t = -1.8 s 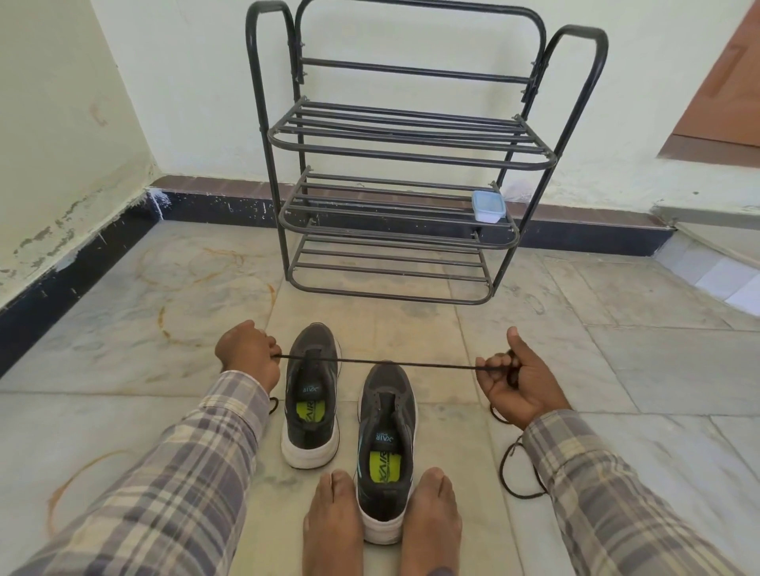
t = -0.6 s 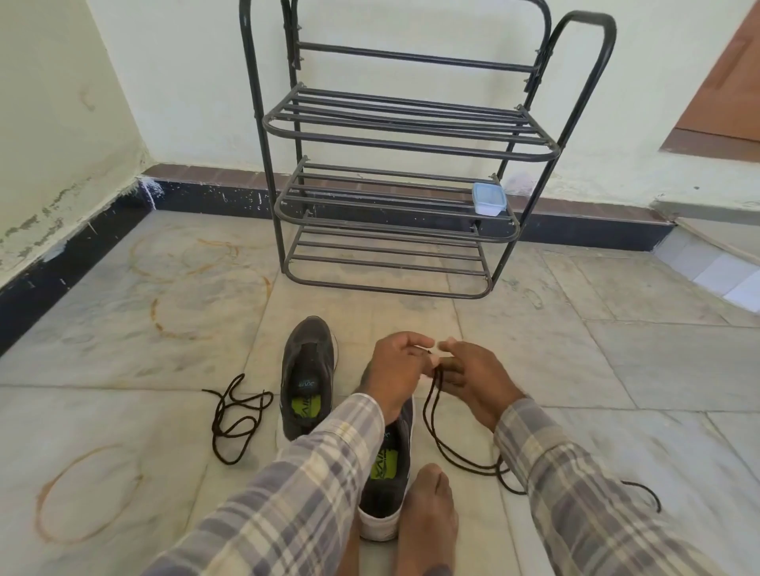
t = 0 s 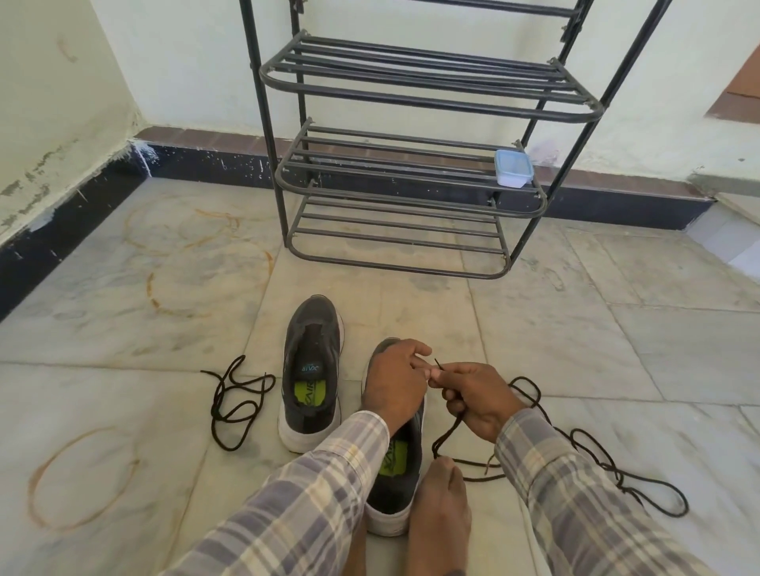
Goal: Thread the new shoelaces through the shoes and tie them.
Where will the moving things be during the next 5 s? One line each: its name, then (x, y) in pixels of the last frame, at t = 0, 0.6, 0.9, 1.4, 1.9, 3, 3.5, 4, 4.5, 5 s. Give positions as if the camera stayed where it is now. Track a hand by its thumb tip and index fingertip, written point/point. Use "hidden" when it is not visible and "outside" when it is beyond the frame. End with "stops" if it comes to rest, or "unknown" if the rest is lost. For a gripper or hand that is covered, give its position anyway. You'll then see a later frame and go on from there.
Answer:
black shoelace: (449, 430) (434, 431) (434, 436) (432, 425) (408, 376) (402, 371) (414, 384) (410, 381) (403, 377) (427, 401)
dark grey sneaker with green insole: (397, 449) (392, 436) stops
left hand: (419, 369)/(429, 353) (397, 379)/(393, 373) (401, 379)/(400, 367) (399, 377)/(399, 373) (368, 323)/(374, 321) (373, 309)/(385, 320) (386, 365)/(373, 352) (387, 335)/(383, 334) (360, 315)/(363, 309) (405, 307)/(408, 320)
right hand: (431, 378)/(427, 378) (417, 372)/(418, 387) (415, 371)/(416, 381) (403, 381)/(406, 387) (431, 379)/(422, 389) (416, 367)/(407, 377) (424, 364)/(412, 367) (439, 362)/(434, 375) (428, 363)/(425, 375) (396, 355)/(402, 315)

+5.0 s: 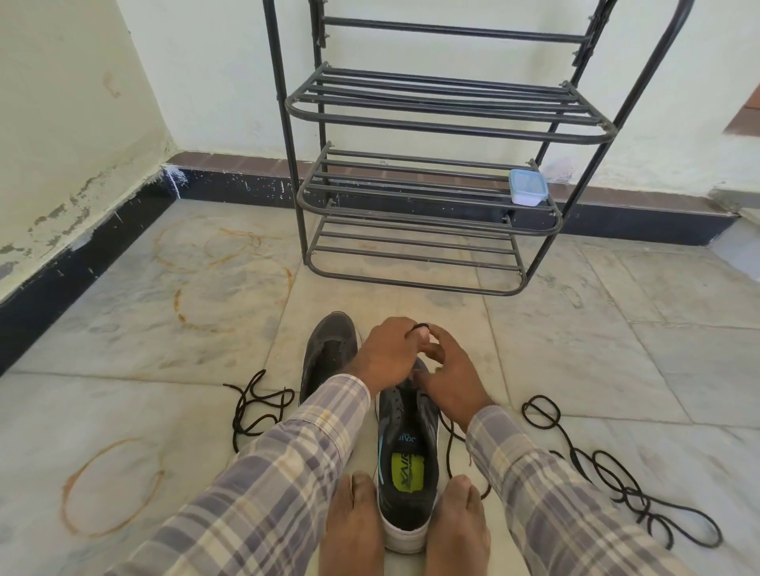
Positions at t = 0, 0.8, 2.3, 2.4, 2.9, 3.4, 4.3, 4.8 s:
black shoelace: (444, 418) (443, 407) (446, 459) (413, 395) (401, 394) stops
left hand: (422, 325)/(425, 337) (403, 335)/(408, 344) (409, 406)/(393, 379) (403, 397)/(396, 393) (386, 393)/(398, 392) (386, 394)/(399, 390) (391, 394)/(390, 385) (393, 394)/(388, 383)
right hand: (412, 371)/(419, 331) (462, 377)/(447, 382) (413, 388)/(408, 392) (411, 393)/(405, 394) (400, 394)/(397, 400) (396, 400)/(393, 397) (406, 398)/(397, 394) (405, 401)/(395, 396)

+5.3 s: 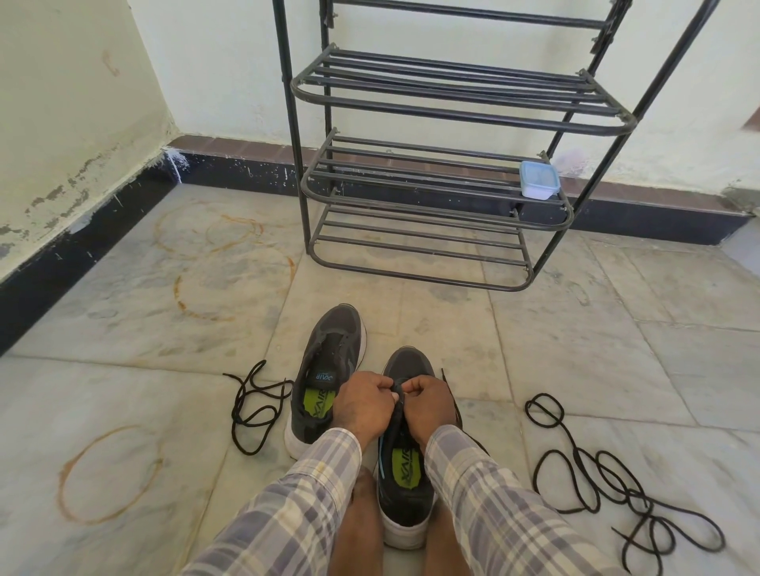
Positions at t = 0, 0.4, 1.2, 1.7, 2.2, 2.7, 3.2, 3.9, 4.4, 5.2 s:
black shoelace: (401, 390) (400, 389) (389, 383) (391, 367) (395, 381) (389, 371) (419, 393) (407, 387) (404, 384) (438, 346)
left hand: (394, 391)/(390, 377) (389, 388)/(390, 376) (371, 321)/(375, 329) (377, 332)/(396, 345) (374, 352)/(374, 337) (371, 329)/(364, 325) (391, 381)/(386, 374) (389, 361)/(393, 378) (390, 352)/(394, 370) (410, 288)/(413, 319)
right hand: (399, 395)/(395, 393) (409, 396)/(403, 388) (405, 403)/(409, 388) (407, 399)/(412, 386) (406, 401)/(410, 368) (420, 390)/(429, 386) (419, 403)/(436, 401) (416, 405)/(436, 403) (415, 395)/(438, 404) (453, 304)/(433, 291)

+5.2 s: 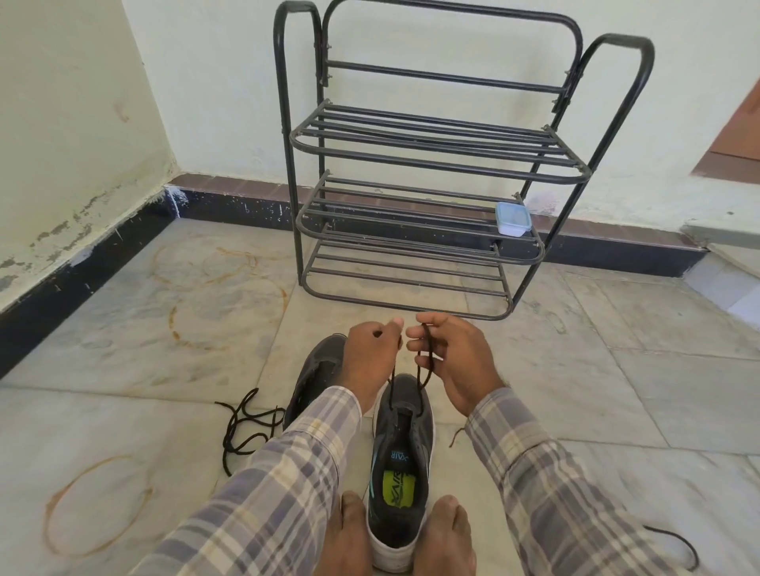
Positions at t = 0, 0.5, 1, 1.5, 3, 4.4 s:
black shoelace: (422, 371) (407, 363) (411, 354) (429, 375) (384, 378) (389, 372)
left hand: (395, 317)/(399, 346) (385, 343)/(410, 332) (400, 283)/(411, 304) (390, 292)/(404, 329) (359, 313)/(380, 315) (387, 343)/(393, 340)
right hand: (434, 332)/(416, 320) (432, 314)/(434, 354) (424, 318)/(395, 331) (444, 347)/(439, 326) (382, 379)/(384, 374) (399, 378)/(395, 390)

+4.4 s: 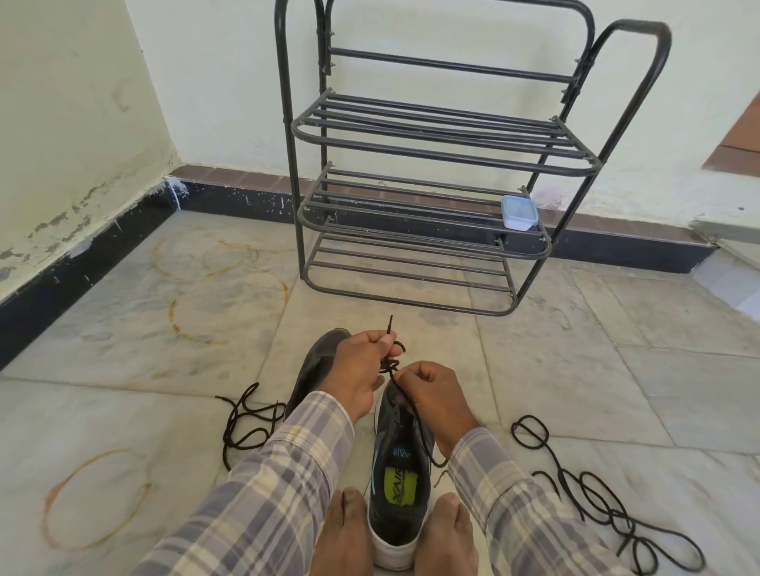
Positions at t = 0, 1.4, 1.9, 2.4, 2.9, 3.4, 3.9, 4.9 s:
black shoelace: (392, 368) (409, 373) (407, 377) (398, 353) (420, 352) (422, 363) (422, 329) (385, 326)
left hand: (389, 338)/(396, 335) (398, 349)/(410, 346) (404, 347)/(418, 340) (379, 318)/(395, 317) (406, 272)/(420, 289) (404, 350)/(408, 353) (402, 277)/(418, 281) (373, 247)/(382, 231)
right hand: (401, 374)/(398, 387) (408, 357)/(396, 373) (405, 353)/(399, 376) (401, 363)/(392, 383) (444, 365)/(430, 385) (435, 322)/(422, 346) (417, 343)/(410, 370) (374, 353)/(386, 318)

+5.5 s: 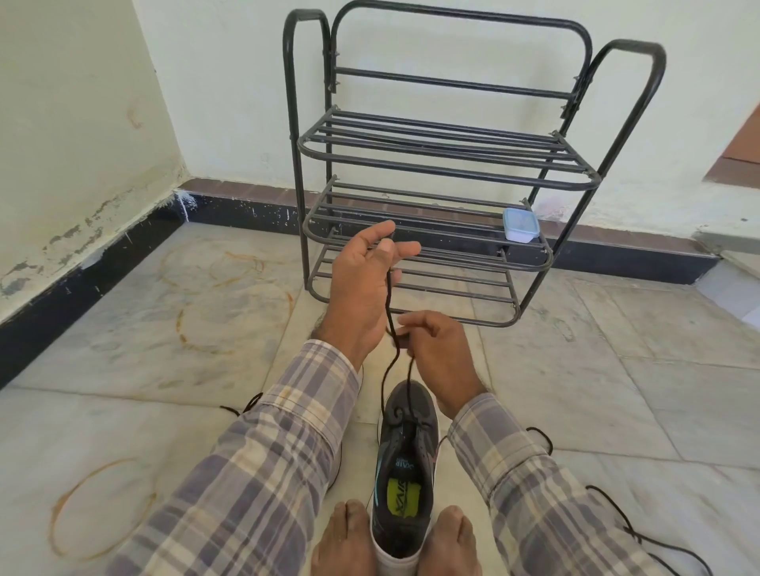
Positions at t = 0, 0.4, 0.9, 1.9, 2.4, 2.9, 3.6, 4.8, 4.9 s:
black shoelace: (393, 338) (401, 347) (477, 301) (434, 396) (433, 400) (434, 398) (446, 438) (436, 393) (434, 395)
left hand: (386, 242)/(394, 224) (413, 247)/(423, 231) (408, 251)/(417, 236) (411, 353)/(420, 344) (409, 339)/(421, 338) (407, 356)/(412, 348) (408, 387)/(418, 382) (422, 324)/(415, 310) (413, 324)/(406, 309)
right hand: (414, 334)/(398, 320) (423, 341)/(429, 299) (493, 297)/(487, 309) (457, 365)/(461, 337) (504, 337)/(505, 336) (429, 360)/(419, 375) (434, 386)/(431, 392) (483, 365)/(478, 378) (472, 366)/(469, 385)

